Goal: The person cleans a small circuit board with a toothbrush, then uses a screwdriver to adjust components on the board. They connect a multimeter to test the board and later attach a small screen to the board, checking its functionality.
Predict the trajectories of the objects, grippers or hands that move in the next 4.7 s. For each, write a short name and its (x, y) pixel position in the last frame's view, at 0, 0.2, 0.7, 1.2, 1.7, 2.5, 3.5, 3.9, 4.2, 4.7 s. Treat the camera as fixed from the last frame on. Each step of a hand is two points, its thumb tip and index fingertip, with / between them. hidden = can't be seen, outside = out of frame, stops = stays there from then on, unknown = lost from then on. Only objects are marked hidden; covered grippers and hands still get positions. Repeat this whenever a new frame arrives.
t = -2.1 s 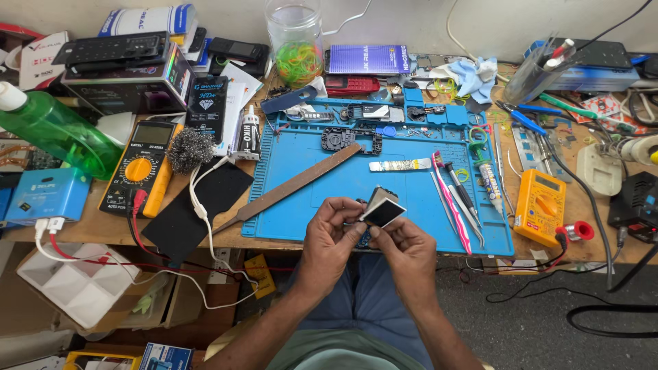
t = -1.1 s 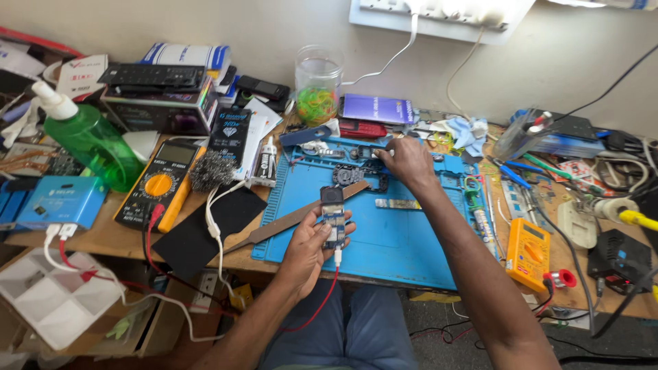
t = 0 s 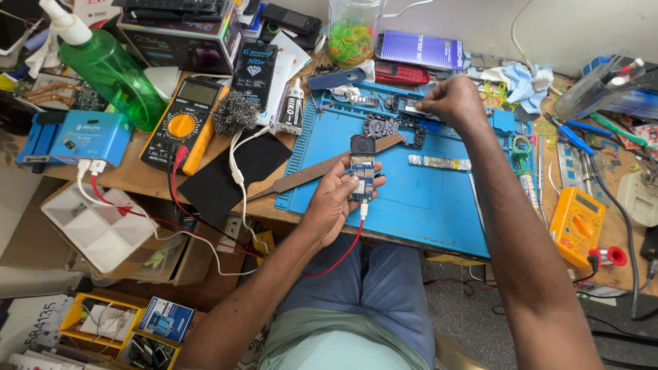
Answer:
phone circuit board with small screen: (362, 170) (362, 170) (361, 169) (365, 175) (370, 175) (370, 178) (378, 155) (386, 162) (416, 138) (447, 127)
red USB cable: (247, 252) (242, 255) (242, 253) (241, 255) (243, 250) (241, 253) (243, 255) (342, 260) (368, 249) (284, 233)
silver and black phone battery: (414, 106) (419, 107) (421, 100) (414, 134) (375, 173) (373, 177) hidden hidden hidden hidden
left hand: (357, 175)/(363, 156) (357, 174)/(364, 156) (356, 175)/(363, 155) (360, 180)/(368, 163) (358, 173)/(373, 162) (369, 181)/(373, 163) (366, 180)/(368, 147) (372, 188)/(369, 177) (413, 163)/(406, 154) (436, 153)/(436, 128)
right hand: (418, 109)/(428, 107) (413, 113)/(426, 99) (423, 106)/(431, 102) (419, 137)/(418, 123) (385, 168)/(382, 155) (376, 180)/(379, 163) (374, 182)/(384, 162) (396, 182)/(396, 167) (419, 152)/(419, 142) (430, 135)/(429, 125)

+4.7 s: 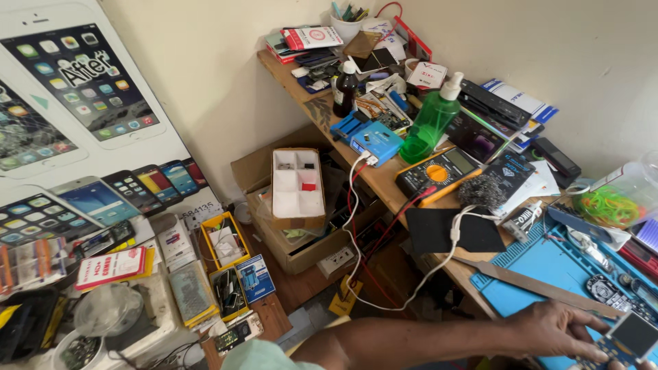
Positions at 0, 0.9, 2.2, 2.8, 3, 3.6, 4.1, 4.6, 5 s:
phone circuit board with small screen: (626, 343) outside outside (589, 330) (599, 320) (613, 329) (611, 329) (604, 324) (524, 301)
red USB cable: (386, 293) (401, 320) outside (419, 358) (433, 345) (444, 352) (439, 353) (441, 352) (344, 276)
left hand: (605, 359)/(614, 334) outside outside (571, 347)/(585, 320) (577, 331)/(590, 302) (584, 339)/(597, 313) (584, 339)/(598, 309) (582, 340)/(597, 313) (515, 311)/(536, 290)
right hand: (588, 333)/(591, 323) outside/(652, 368) outside (571, 355)/(572, 351) (587, 341)/(590, 331) (602, 350)/(598, 341) (599, 351)/(597, 339) (591, 347)/(585, 333) (510, 311)/(518, 292)

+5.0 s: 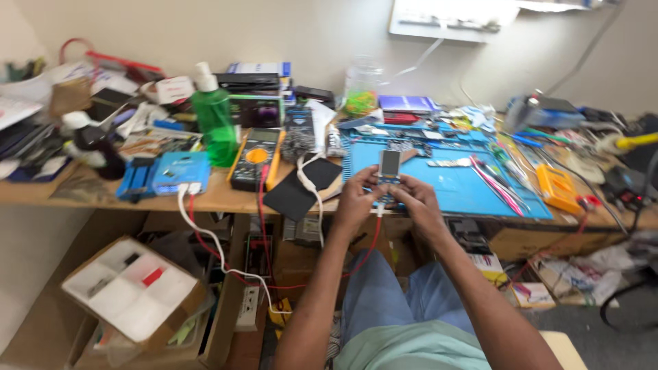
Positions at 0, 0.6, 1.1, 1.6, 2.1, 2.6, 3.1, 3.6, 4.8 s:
phone circuit board with small screen: (389, 175) (373, 172) (367, 168) (365, 169) (371, 173) (378, 175) stops
left hand: (390, 185)/(386, 164) (371, 181)/(367, 162) (367, 176)/(364, 160) (368, 179)/(362, 163) (371, 182)/(368, 165) (378, 188)/(373, 167) (380, 188)/(375, 167) stops
right hand: (390, 186)/(382, 173) (377, 185)/(370, 172) (385, 204)/(388, 197) (373, 208)/(369, 204) (382, 204)/(383, 197) (381, 190)/(376, 185) (390, 182)/(379, 185) (394, 183)/(388, 183) (393, 189)/(388, 194)

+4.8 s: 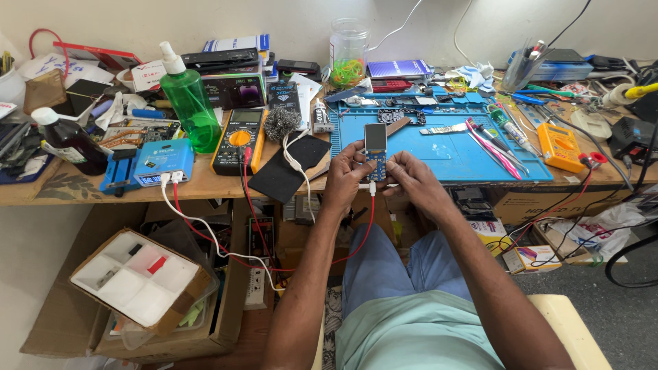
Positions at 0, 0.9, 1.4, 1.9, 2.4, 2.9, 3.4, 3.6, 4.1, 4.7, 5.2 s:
phone circuit board with small screen: (375, 151) (349, 151) (397, 143) (385, 155) (369, 174) (369, 172) (390, 164) (396, 161) (401, 158) (429, 157) (439, 163)
red USB cable: (280, 269) (332, 253) (374, 237) (394, 222) (380, 234) (381, 232) (391, 230) (389, 228) (388, 225) (345, 234) (326, 246)
small orange-yellow multimeter: (560, 147) (560, 147) (560, 147) (560, 147) (560, 147) (560, 147) (560, 147) (560, 147) (545, 162) (574, 123) (574, 123)
left hand: (376, 163)/(374, 143) (348, 162)/(344, 140) (393, 156)/(391, 138) (381, 169)/(376, 152) (369, 188)/(362, 167) (369, 186)/(363, 165) (392, 177)/(387, 157) (397, 172)/(394, 155) (402, 170)/(399, 152) (429, 170)/(424, 152) (440, 172)/(432, 156)
right hand: (388, 162)/(384, 168) (361, 156)/(358, 160) (413, 153)/(402, 152) (399, 170)/(393, 159) outside (606, 180)/(622, 169) outside (540, 183)/(560, 165) (539, 197)/(543, 176) (485, 176)/(485, 155) (445, 176)/(439, 172)

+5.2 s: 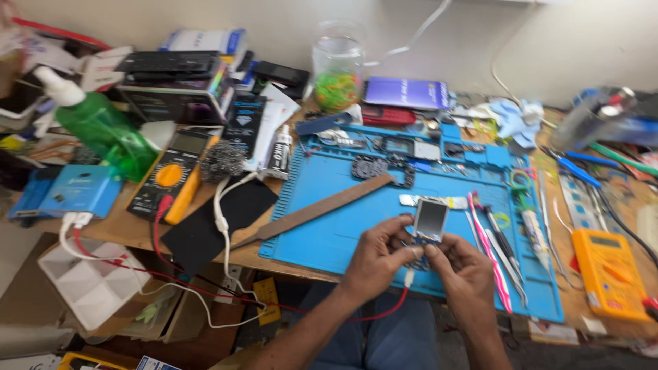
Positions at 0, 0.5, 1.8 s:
phone circuit board with small screen: (426, 232) (427, 237) (387, 247)
red USB cable: (262, 304) (257, 300) (368, 312)
left hand: (419, 250)/(419, 222) (421, 254)/(418, 226) (379, 262)/(383, 239)
right hand: (430, 248)/(427, 238) (428, 254)/(426, 241) (390, 263)/(388, 248)

